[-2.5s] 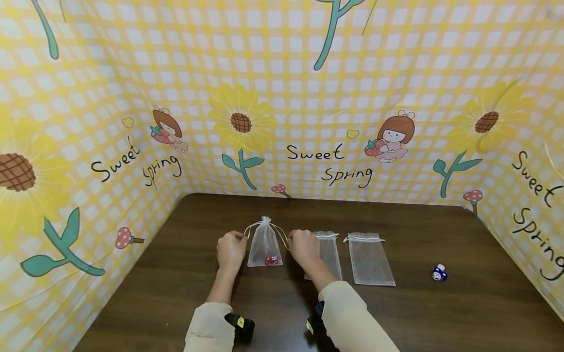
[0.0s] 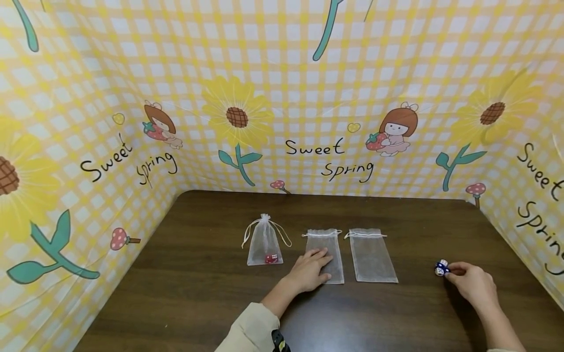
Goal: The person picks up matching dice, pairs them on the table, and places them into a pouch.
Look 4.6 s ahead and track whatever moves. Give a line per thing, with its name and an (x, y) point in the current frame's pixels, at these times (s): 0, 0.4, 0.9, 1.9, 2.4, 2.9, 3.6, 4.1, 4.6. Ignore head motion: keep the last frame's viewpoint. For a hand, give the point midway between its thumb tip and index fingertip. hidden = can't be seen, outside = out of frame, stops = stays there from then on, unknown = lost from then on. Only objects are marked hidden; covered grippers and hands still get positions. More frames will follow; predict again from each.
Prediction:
blue die: (446, 271) (446, 268) (399, 271) (349, 304) (350, 314) stops
right hand: (436, 268) (434, 266) (388, 270) (340, 303) (341, 314) (364, 278) (419, 257) (423, 263) (424, 263)

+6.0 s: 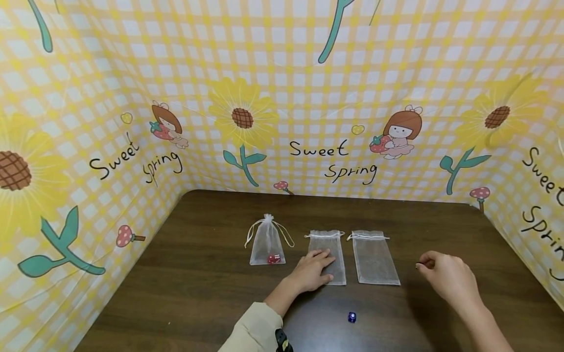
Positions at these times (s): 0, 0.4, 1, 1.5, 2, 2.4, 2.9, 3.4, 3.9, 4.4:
sheer white drawstring pouch: (327, 255) (327, 255) (327, 255) (327, 255) (327, 255) (327, 255) (327, 255) (326, 256) (322, 245) (321, 255)
blue die: (420, 265) (399, 273) (378, 287) (362, 307) (359, 313) (361, 314) stops
right hand: (407, 264) (387, 272) (366, 287) (353, 309) (352, 314) (354, 310) (356, 296) (357, 290) (359, 285) (362, 284)

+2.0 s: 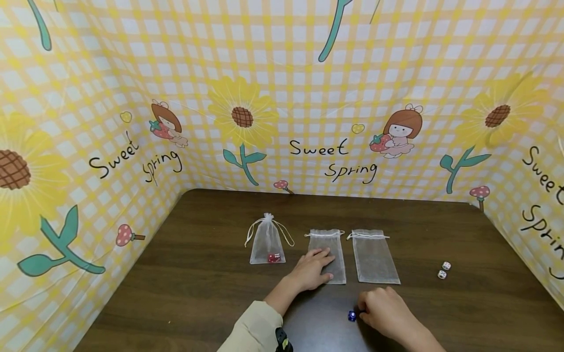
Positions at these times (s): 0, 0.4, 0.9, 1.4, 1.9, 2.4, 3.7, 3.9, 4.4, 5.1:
sheer white drawstring pouch: (327, 254) (327, 254) (327, 254) (326, 255) (322, 244) (321, 254) (339, 294) (341, 293) (347, 289) (346, 285)
right hand: (352, 313) (354, 309) (356, 295) (357, 289) (359, 284) (362, 283) (342, 277) (344, 276) (353, 266) (353, 273)

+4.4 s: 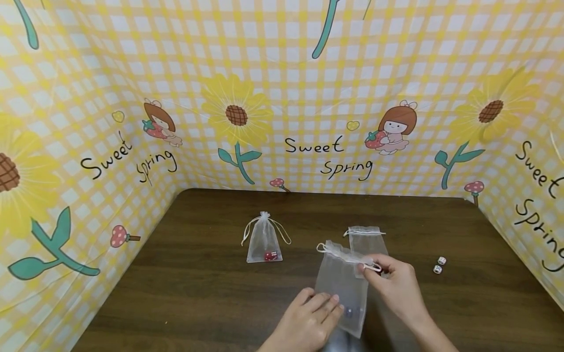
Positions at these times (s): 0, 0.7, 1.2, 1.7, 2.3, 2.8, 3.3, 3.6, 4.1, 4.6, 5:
sheer white drawstring pouch: (343, 286) (342, 282) (340, 292) (327, 278) (318, 267) (318, 267) (318, 268) (318, 271) (322, 277) stops
blue die: (360, 311) (360, 311) (360, 311) (360, 311) (360, 311) (359, 307) (361, 301) (370, 269) (358, 242) (334, 257) (329, 266)
left hand: (329, 305) (314, 258) (320, 265) (314, 257) (309, 247) (307, 247) (307, 249) (309, 252) (313, 257) stops
right hand: (349, 263) (349, 270) (342, 277) (346, 269) (349, 280) (347, 306) (351, 299) (359, 268) (349, 241) (324, 257) (322, 257)

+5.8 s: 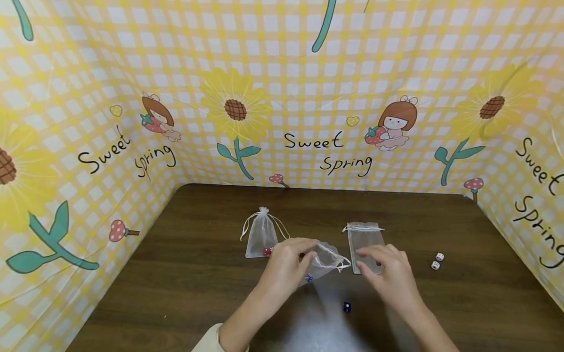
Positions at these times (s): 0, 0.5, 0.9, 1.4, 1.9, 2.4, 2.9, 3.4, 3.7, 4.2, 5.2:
blue die: (346, 307) (346, 307) (346, 307) (347, 306) (353, 290) (369, 253) (366, 235) (341, 252) (334, 257) (315, 282) (321, 281)
blue die: (309, 279) (312, 279) (312, 279) (311, 279) (310, 280) (312, 283) (312, 286) (314, 287) stops
right hand: (347, 258) (338, 287) (339, 301) (336, 305) (343, 287) (357, 254) (355, 237) (330, 252) (324, 256) (346, 244) (343, 259)

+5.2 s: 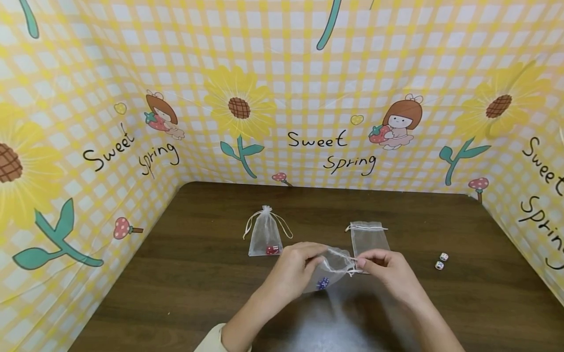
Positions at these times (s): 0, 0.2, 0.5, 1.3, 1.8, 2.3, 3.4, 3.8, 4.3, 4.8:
sheer white drawstring pouch: (330, 270) (334, 273) (341, 273) (339, 262) (337, 262) (331, 257) (310, 242) stops
blue die: (325, 281) (340, 284) (354, 285) (347, 272) (345, 274) (337, 267) (319, 256) stops
blue die: (321, 286) (337, 289) (350, 290) (342, 275) (341, 278) (333, 271) (316, 262) stops
left hand: (316, 252) (315, 253) (311, 251) (298, 249) (290, 244) (283, 242) (265, 217) (272, 216) (282, 222) (287, 230)
right hand: (347, 258) (359, 250) (369, 245) (391, 236) (392, 235) (386, 232) (349, 212) (335, 222) (321, 231) (317, 239)

